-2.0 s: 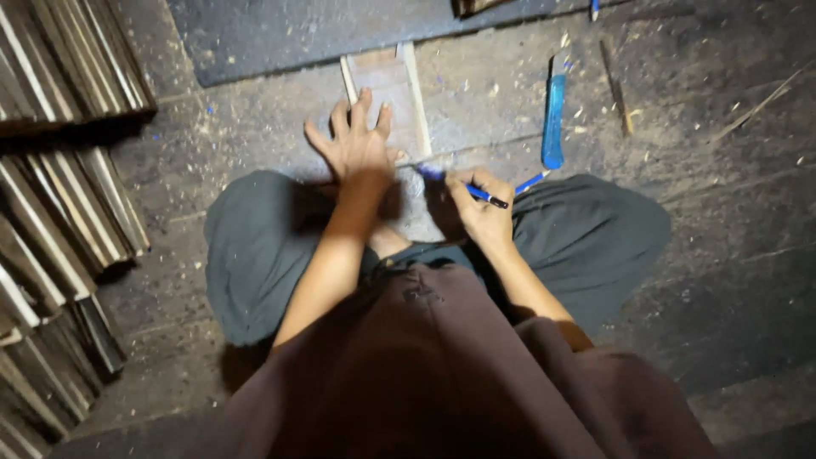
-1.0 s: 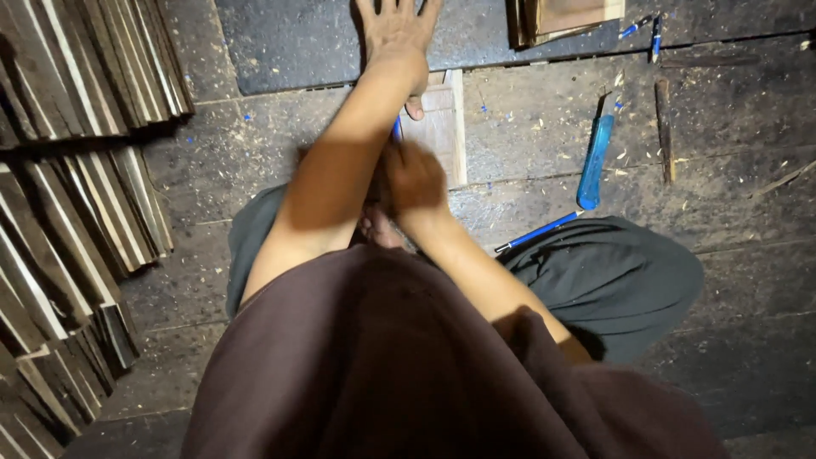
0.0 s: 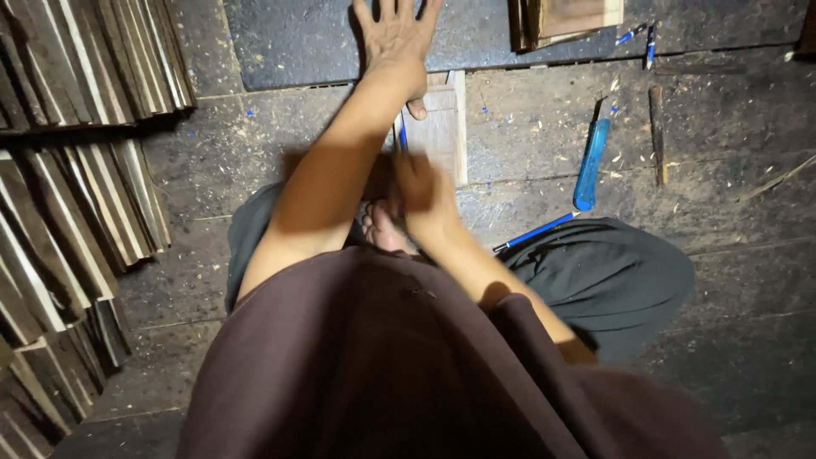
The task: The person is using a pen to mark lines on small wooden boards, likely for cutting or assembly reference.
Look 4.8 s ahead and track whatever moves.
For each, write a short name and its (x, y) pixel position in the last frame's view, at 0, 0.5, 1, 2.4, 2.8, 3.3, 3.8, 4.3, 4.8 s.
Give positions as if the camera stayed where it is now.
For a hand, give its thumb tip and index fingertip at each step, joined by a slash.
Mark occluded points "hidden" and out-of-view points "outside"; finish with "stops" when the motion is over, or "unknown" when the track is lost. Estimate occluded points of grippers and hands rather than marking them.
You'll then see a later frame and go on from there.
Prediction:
blue pencil with black end: (404, 143) (405, 151) (434, 242) (447, 50) (459, 16) (493, 49) (449, 30) (429, 66) (458, 214)
gray-brown notched template: (433, 130) hidden hidden (421, 107) (421, 112) (421, 109) (424, 109) (420, 116) (437, 115)
right hand: (389, 172)/(393, 153) (387, 193)/(395, 157) (432, 249)/(427, 232) (427, 54)/(440, 60) (452, 42)/(446, 30) (477, 48)/(481, 47) (430, 37)/(437, 39) (442, 66)/(426, 48) (449, 211)/(451, 205)

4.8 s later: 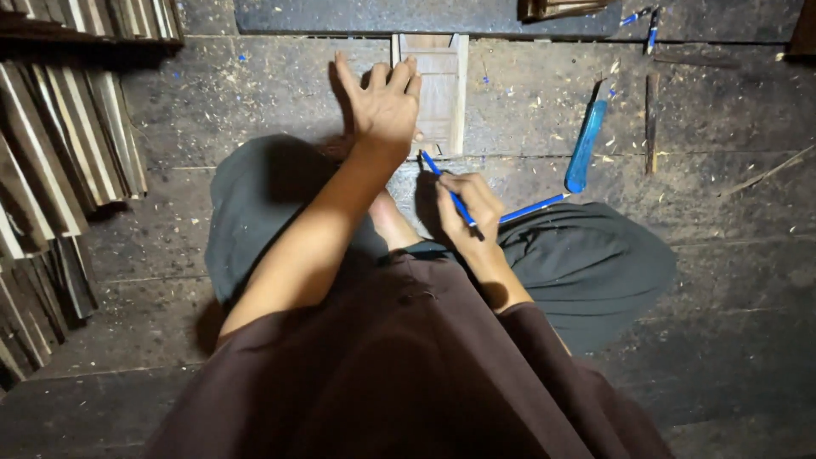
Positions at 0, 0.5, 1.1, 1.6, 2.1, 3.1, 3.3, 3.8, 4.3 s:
blue pencil with black end: (450, 193) (445, 216) (455, 198) (500, 153) (509, 131) (421, 183) (407, 118) (413, 222) (482, 193)
gray-brown notched template: (431, 97) (435, 99) (434, 98) (434, 99) (432, 98) (436, 101) (435, 106) (428, 99) (473, 122)
left hand: (414, 118)/(410, 69) (423, 136)/(414, 74) (412, 98)/(411, 66) (415, 118)/(412, 63) (412, 95)/(413, 72) (426, 47)/(421, 52) (417, 76)/outside (408, 53)/outside (380, 124)/(353, 83)
right hand: (441, 189)/(444, 183) (432, 207)/(432, 204) (447, 191)/(449, 190) (487, 141)/(493, 143) (492, 118)/(492, 129) (415, 190)/(414, 169) (394, 144)/(394, 126) (417, 199)/(420, 198) (449, 173)/(488, 138)

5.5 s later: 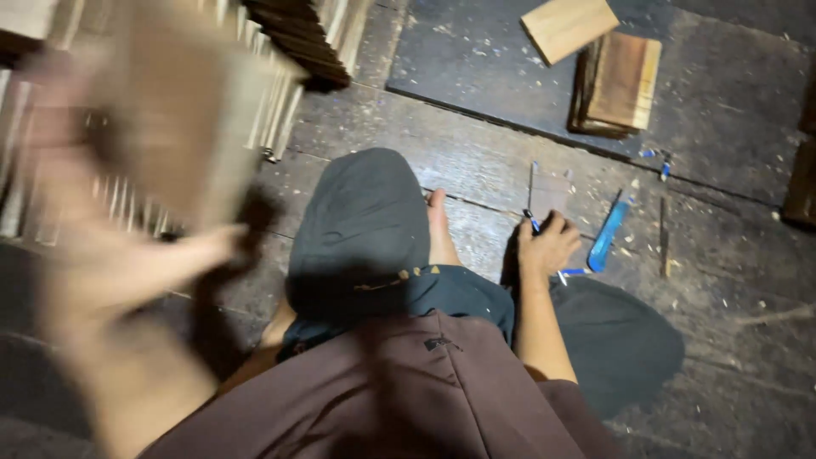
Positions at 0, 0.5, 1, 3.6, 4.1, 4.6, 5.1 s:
blue pencil with black end: (541, 237) (542, 231) (541, 225) (540, 225) (537, 224) (539, 228) (556, 220)
gray-brown notched template: (551, 198) (546, 189) (539, 189) (538, 179) (534, 181) (540, 180) (533, 183)
right hand: (527, 223)/(553, 214) (526, 213)/(555, 205) (524, 209)/(553, 202) (521, 204)/(550, 198) (518, 204)/(548, 196) (520, 205)/(550, 197) (534, 190)/(571, 192)

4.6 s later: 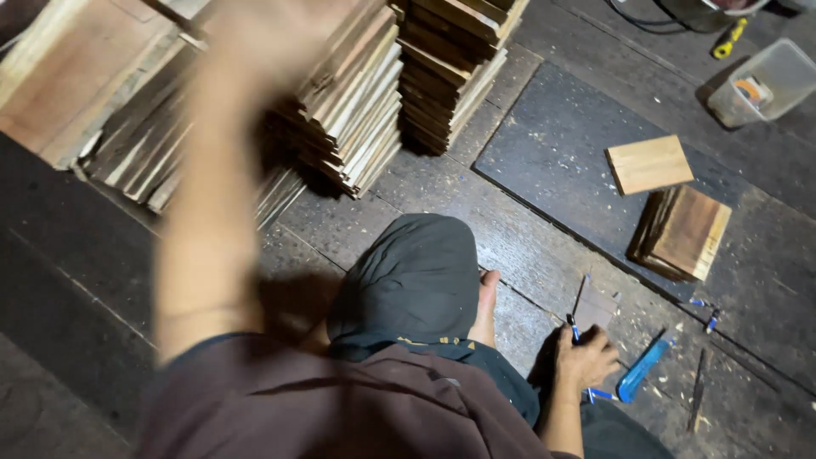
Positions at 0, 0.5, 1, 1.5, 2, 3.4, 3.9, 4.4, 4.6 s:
blue pencil with black end: (580, 354) (598, 352) (657, 331) (652, 306) (566, 346) (588, 355) (552, 354) stops
gray-brown notched template: (595, 309) (590, 309) (582, 329) stops
reddish wooden board with one pale edge: (694, 232) (694, 232) (694, 232) (695, 220) (707, 223) (613, 234) (582, 256) (568, 262) (569, 260)
left hand: (413, 53)/(405, 50) (520, 322)/(543, 296) (509, 315)/(514, 293) (510, 305)/(517, 283) (522, 292)/(524, 279) (532, 285)/(546, 274) (497, 289)/(527, 292) (490, 333)/(516, 298) (495, 326)/(519, 290)
right hand: (566, 327)/(596, 330) (584, 317)/(618, 332) (633, 288)/(684, 293) (621, 275)/(664, 276) (645, 343)/(611, 303) (599, 329)/(580, 323) (541, 338)/(550, 325) (531, 332)/(544, 321) (533, 336)/(549, 329)

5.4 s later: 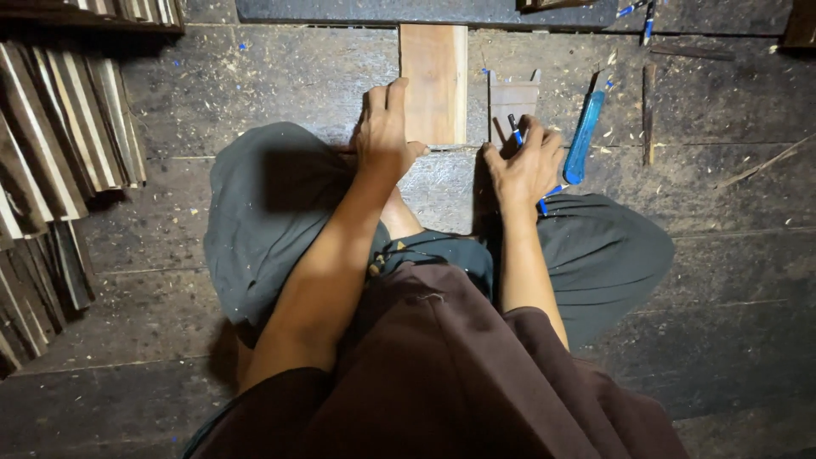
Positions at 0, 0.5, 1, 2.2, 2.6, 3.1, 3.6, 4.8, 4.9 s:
blue pencil with black end: (528, 166) (471, 162) (490, 116) (463, 175) (528, 176) (508, 158) (445, 150) (454, 166) (454, 166)
gray-brown notched template: (513, 112) (529, 118) (529, 118) (529, 118) (529, 118) (506, 112) (420, 89) (426, 84) (426, 83)
reddish wooden board with one pale edge: (433, 84) (448, 105) (444, 108) (422, 100) (416, 88) stops
left hand: (417, 150)/(406, 82) (402, 113)/(403, 72) (387, 100)/(381, 60) (384, 110)/(374, 69) (388, 142)/(398, 74) (405, 152)/(404, 82) (388, 115)/(391, 79) (404, 123)/(397, 66) (405, 123)/(397, 67)
right hand: (488, 148)/(526, 119) (460, 160)/(450, 137) (459, 148)/(454, 61) (421, 157)/(459, 128) (472, 142)/(531, 119) (476, 147)/(534, 115) (403, 126)/(450, 93) (436, 148)/(445, 125) (436, 148)/(445, 125)

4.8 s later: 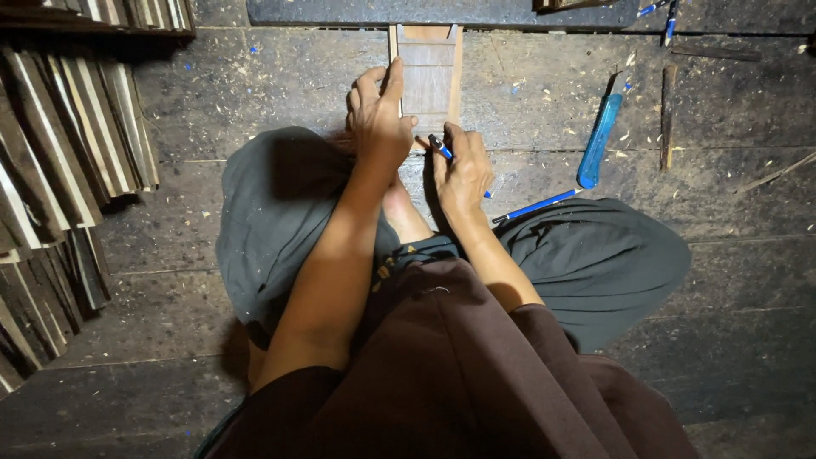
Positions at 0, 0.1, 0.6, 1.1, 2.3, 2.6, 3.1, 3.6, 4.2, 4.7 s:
blue pencil with black end: (459, 166) (459, 166) (486, 147) (517, 127) (479, 154) (487, 82) (483, 172) (479, 173) (489, 115) (484, 179)
left hand: (408, 120)/(400, 61) (409, 120)/(400, 62) (412, 115)/(399, 58) (434, 139)/(426, 83) (415, 123)/(423, 89) (423, 127)/(426, 86) (415, 119)/(426, 84) (421, 129)/(425, 86) (411, 113)/(423, 85) (424, 129)/(426, 88)
right hand: (440, 147)/(450, 124) (440, 147)/(450, 123) (495, 130)/(481, 121) (565, 112)/(532, 118) (468, 148)/(472, 152) (474, 72)/(475, 79) (473, 165)/(474, 165) (472, 170)/(472, 171) (481, 107)/(487, 125) (475, 173)/(476, 172)

